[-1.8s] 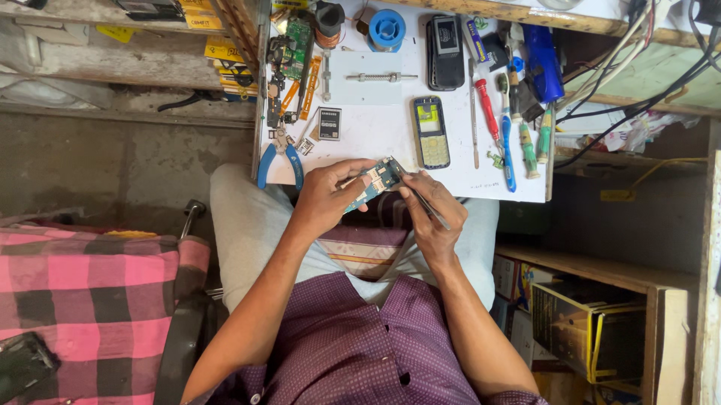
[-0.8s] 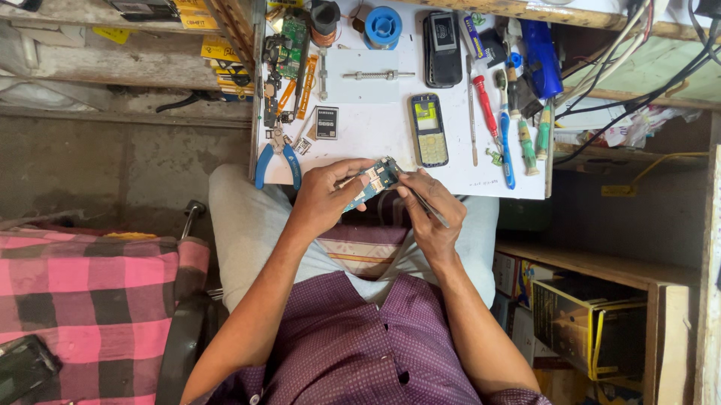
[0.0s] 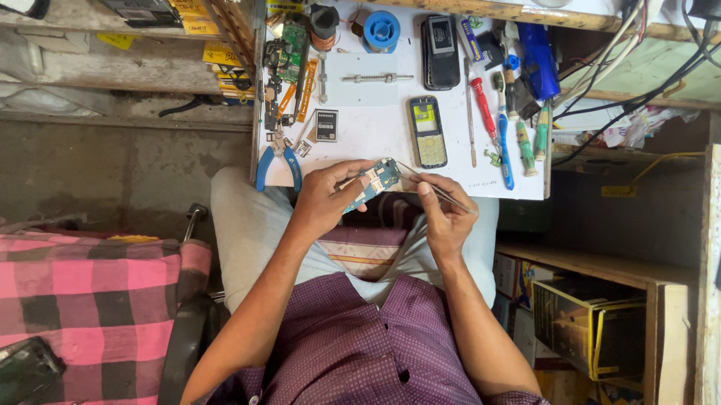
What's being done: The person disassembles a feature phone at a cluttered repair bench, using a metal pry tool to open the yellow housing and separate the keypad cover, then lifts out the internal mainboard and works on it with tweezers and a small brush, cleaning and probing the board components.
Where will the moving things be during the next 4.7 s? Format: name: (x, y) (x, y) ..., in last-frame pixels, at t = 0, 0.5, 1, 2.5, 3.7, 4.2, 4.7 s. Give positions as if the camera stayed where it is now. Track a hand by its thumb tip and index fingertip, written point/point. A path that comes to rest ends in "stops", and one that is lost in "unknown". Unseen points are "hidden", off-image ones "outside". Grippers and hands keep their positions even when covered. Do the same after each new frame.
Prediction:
blue-green phone mainboard: (373, 185) (375, 182) (375, 182) (355, 175) (359, 182) (368, 191) (366, 196)
metal tweezers: (437, 189) (435, 190) (436, 191) (440, 187) (464, 115) (463, 131) (463, 131)
left hand: (366, 181)/(372, 163) (369, 182)/(374, 161) (369, 182)/(374, 160) (354, 174)/(347, 166) (356, 180)/(350, 174) (362, 188)/(359, 182) (362, 193)/(364, 173)
right hand: (423, 186)/(424, 175) (422, 188)/(422, 176) (422, 188)/(423, 177) (432, 186)/(428, 175) (462, 128)/(473, 107) (391, 184)/(393, 158) (384, 193)/(388, 163)

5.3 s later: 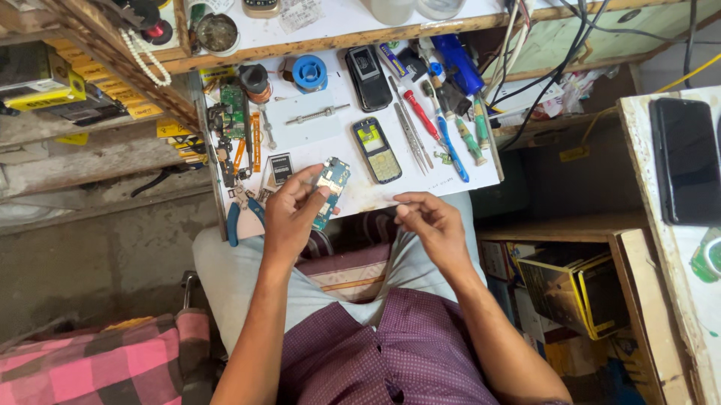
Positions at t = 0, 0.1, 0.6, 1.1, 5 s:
right hand: (402, 212)/(396, 200) (416, 207)/(411, 197) (455, 151)/(462, 142) (450, 131)/(460, 130) unknown

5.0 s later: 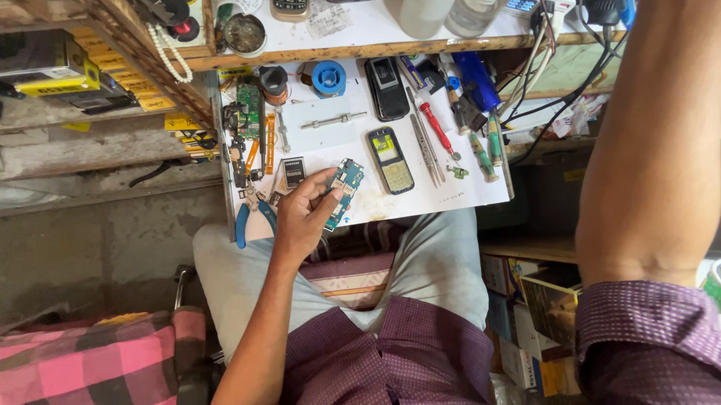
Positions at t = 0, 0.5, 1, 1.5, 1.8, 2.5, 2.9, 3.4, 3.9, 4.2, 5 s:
blue-green phone mainboard: (341, 194) (343, 195) (344, 194) (343, 193) (345, 195) (341, 190) (340, 195) (352, 230) (365, 240) (368, 244) (375, 245)
blue and white toothbrush: hidden hidden hidden (567, 43) (559, 51) (570, 52) (450, 181) (443, 212) (440, 206) (436, 206) (446, 211)
left hand: (340, 193)/(336, 171) (341, 195)/(337, 172) (342, 194)/(338, 171) (343, 194)/(340, 171) (342, 196)/(339, 172) (342, 187)/(338, 163) (340, 190)/(341, 170) (351, 222)/(356, 209) (365, 232)/(371, 221) (369, 236)/(376, 225) (375, 237)/(383, 226)

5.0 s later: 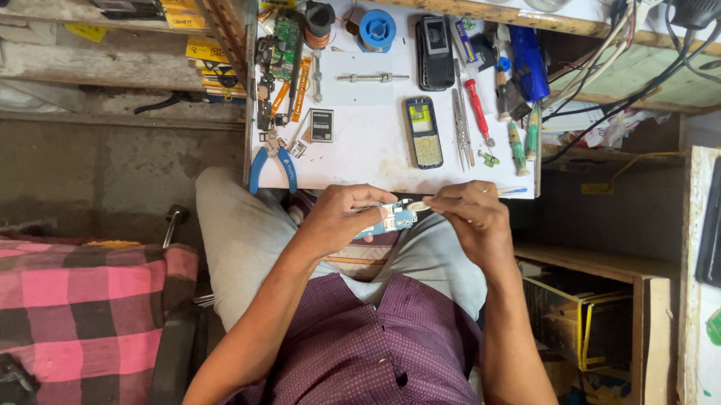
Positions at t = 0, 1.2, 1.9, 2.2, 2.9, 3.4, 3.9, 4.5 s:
blue-green phone mainboard: (384, 219) (386, 218) (384, 211) (383, 215) (374, 200) (369, 197) (379, 194) (382, 190)
blue and white toothbrush: (465, 198) (462, 197) (496, 197) (472, 206) (492, 200) (463, 204) (446, 205) (437, 202)
left hand: (386, 211)/(395, 202) (387, 211)/(396, 200) (382, 202)/(392, 195) (385, 208)/(393, 199) (371, 194)/(380, 181) (367, 189)/(376, 177) (379, 191)/(385, 173) (380, 189)/(383, 170)
right hand: (432, 211)/(423, 199) (431, 211)/(421, 201) (466, 199)/(469, 183) (438, 217)/(434, 207) (460, 195)/(460, 180) (444, 198)/(444, 183) (423, 201)/(421, 186) (417, 199)/(417, 183)

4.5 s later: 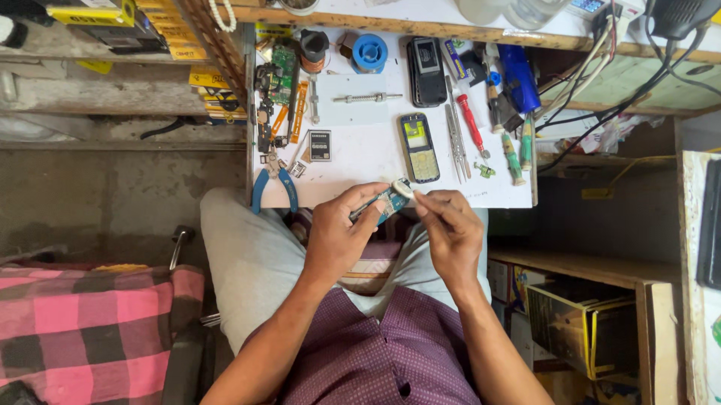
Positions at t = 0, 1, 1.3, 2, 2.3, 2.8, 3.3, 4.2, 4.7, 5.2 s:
blue-green phone mainboard: (382, 205) (377, 203) (376, 202) (375, 203) (377, 203) (378, 204) (379, 209) (387, 230) stops
blue and white toothbrush: (437, 214) (427, 226) (435, 223) (429, 228) (432, 223) (433, 219) (479, 202) (476, 192) (481, 193) (466, 209)
left hand: (379, 204)/(382, 185) (373, 201)/(376, 185) (372, 199)/(375, 185) (372, 199)/(376, 185) (373, 200)/(377, 186) (375, 201)/(379, 187) (374, 206)/(381, 193) (385, 224)/(395, 214) stops
right hand: (417, 211)/(416, 196) (411, 220)/(408, 204) (421, 221)/(418, 204) (421, 221)/(417, 207) (416, 224)/(412, 207) (419, 216)/(415, 200) (460, 198)/(454, 182) (449, 212)/(438, 201) (458, 213)/(444, 202) (446, 227)/(433, 216)

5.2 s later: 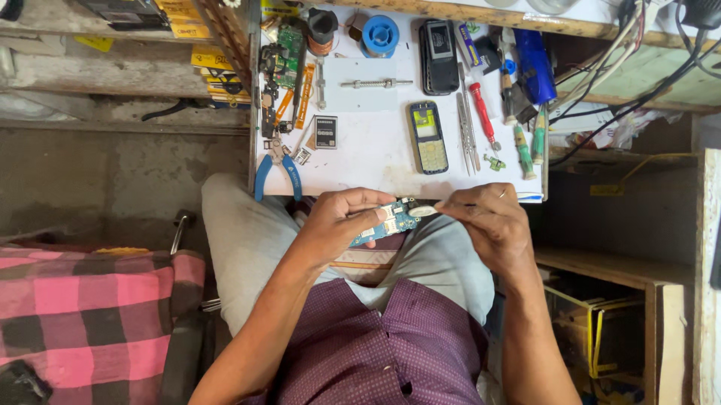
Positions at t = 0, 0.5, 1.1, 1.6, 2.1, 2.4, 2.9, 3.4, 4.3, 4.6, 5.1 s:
blue-green phone mainboard: (386, 220) (386, 219) (383, 210) (382, 196) (388, 205) (391, 199) (390, 200) (378, 187) stops
blue and white toothbrush: (473, 202) (473, 200) (502, 200) (431, 237) (423, 223) (422, 219) (421, 222) (462, 209) (456, 179) (453, 185) (439, 199)
left hand: (385, 213)/(396, 203) (387, 213)/(396, 202) (379, 203)/(388, 191) (378, 195)/(380, 178) (385, 202)/(387, 185) (385, 198)/(387, 182) (386, 201)/(388, 185) (376, 186)/(381, 171) (382, 183)/(390, 172) stops
right hand: (452, 220)/(440, 208) (451, 216)/(439, 206) (478, 199)/(480, 184) (422, 234)/(425, 213) (414, 223)/(419, 207) (414, 220)/(421, 208) (412, 223)/(417, 208) (447, 208)/(447, 190) (447, 187)/(434, 175) (441, 190)/(432, 176) (429, 197)/(427, 187)

